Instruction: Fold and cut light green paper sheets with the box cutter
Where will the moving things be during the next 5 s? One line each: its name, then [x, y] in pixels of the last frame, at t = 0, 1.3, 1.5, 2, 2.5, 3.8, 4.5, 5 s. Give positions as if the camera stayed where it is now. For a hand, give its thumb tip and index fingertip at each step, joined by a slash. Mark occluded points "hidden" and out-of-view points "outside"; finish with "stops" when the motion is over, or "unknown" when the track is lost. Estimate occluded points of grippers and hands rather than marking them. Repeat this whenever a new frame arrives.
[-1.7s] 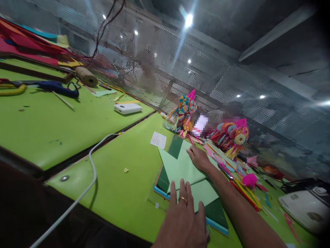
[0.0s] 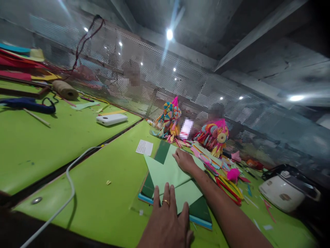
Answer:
light green paper sheet: [174, 169] [182, 168] [182, 169] [180, 170] [181, 171] [175, 174] [173, 171] [173, 172]
left hand: [194, 234]/[187, 204] [189, 224]/[185, 204] [185, 230]/[181, 205] [165, 242]/[164, 212] [159, 216]/[169, 200] [147, 210]/[156, 206] [142, 209]/[152, 205] [140, 203]/[152, 206]
right hand: [173, 155]/[176, 156] [184, 200]/[174, 187] [184, 200]/[174, 188] [184, 204]/[175, 188] [184, 199]/[174, 189] [188, 208]/[183, 183] [202, 180]/[197, 174] [197, 169]/[202, 179]

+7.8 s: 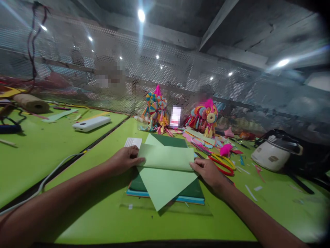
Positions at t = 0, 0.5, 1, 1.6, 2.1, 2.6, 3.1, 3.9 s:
left hand: [146, 159]/[140, 164] [144, 159]/[136, 165] [144, 158]/[135, 164] [145, 158]/[136, 164] [145, 157]/[136, 161] [144, 154]/[136, 159] [144, 152]/[142, 156] [144, 152]/[142, 157]
right hand: [190, 164]/[200, 171] [190, 162]/[196, 169] [189, 161]/[193, 167] stops

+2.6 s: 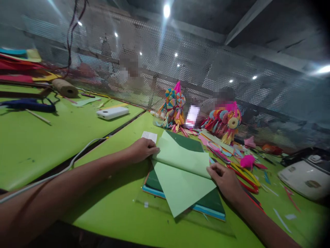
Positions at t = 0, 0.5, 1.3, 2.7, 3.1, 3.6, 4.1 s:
left hand: [160, 149]/[152, 153] [160, 147]/[157, 151] [160, 148]/[158, 152] [160, 146]/[157, 152] [159, 147]/[158, 151] [160, 149]/[162, 146] [161, 151]/[162, 156]

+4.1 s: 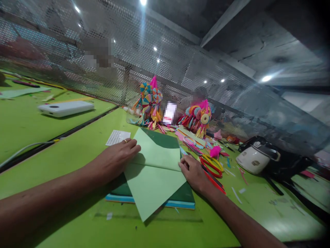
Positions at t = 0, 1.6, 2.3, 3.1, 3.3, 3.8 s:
left hand: [133, 153]/[135, 158] [137, 177]/[153, 168] [136, 171]/[156, 167] [138, 172]/[154, 167] stops
right hand: [181, 163]/[183, 168] [182, 162]/[183, 167] [181, 163]/[182, 166] [181, 162]/[182, 166] [181, 162]/[182, 166] [182, 161]/[182, 157]

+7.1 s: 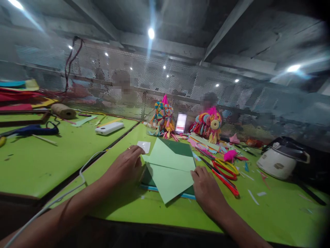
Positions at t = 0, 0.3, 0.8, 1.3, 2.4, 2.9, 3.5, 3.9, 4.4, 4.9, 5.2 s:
light green paper sheet: [170, 158] [170, 158] [169, 158] [170, 158] [177, 162] [179, 164] stops
red and black box cutter: [224, 180] [224, 180] [224, 180] [224, 180] [219, 173] [218, 168] [216, 181] [214, 182] stops
left hand: [141, 158]/[147, 156] [167, 187]/[168, 172] [168, 187]/[168, 177] [166, 186]/[168, 176] [177, 160]/[175, 156] [177, 171]/[177, 156] [177, 168]/[182, 159] [179, 168]/[185, 165] stops
right hand: [197, 180]/[191, 179] [196, 180]/[186, 171] [195, 181]/[180, 169] [201, 181]/[193, 174] [223, 180]/[220, 175] [223, 177]/[218, 171] [222, 188]/[212, 181] [220, 190]/[209, 177] [223, 190]/[212, 178] [222, 190]/[211, 180] [224, 191]/[213, 181]

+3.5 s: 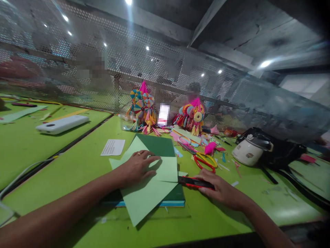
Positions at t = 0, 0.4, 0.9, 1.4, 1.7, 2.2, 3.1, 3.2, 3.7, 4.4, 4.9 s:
red and black box cutter: [195, 183] [193, 184] [194, 185] [194, 186] [194, 187] [194, 187] [192, 193] [192, 192] [190, 192] [183, 193] [180, 193]
left hand: [154, 172]/[161, 160] [156, 172]/[164, 167] [156, 171]/[164, 166] [157, 171]/[164, 166] [156, 171]/[164, 166] [159, 168]/[164, 163] [152, 171]/[155, 165] [152, 171]/[155, 166] [152, 173]/[156, 165] [152, 173]/[155, 165] [149, 166]/[156, 164]
right hand: [201, 190]/[192, 181] [198, 191]/[189, 177] [201, 191]/[192, 179] [201, 191]/[191, 181] [202, 193]/[192, 182] [201, 192]/[191, 181] [198, 200]/[192, 188] [196, 198]/[189, 187] [194, 198]/[187, 186] [190, 200]/[182, 188] [185, 199]/[179, 188]

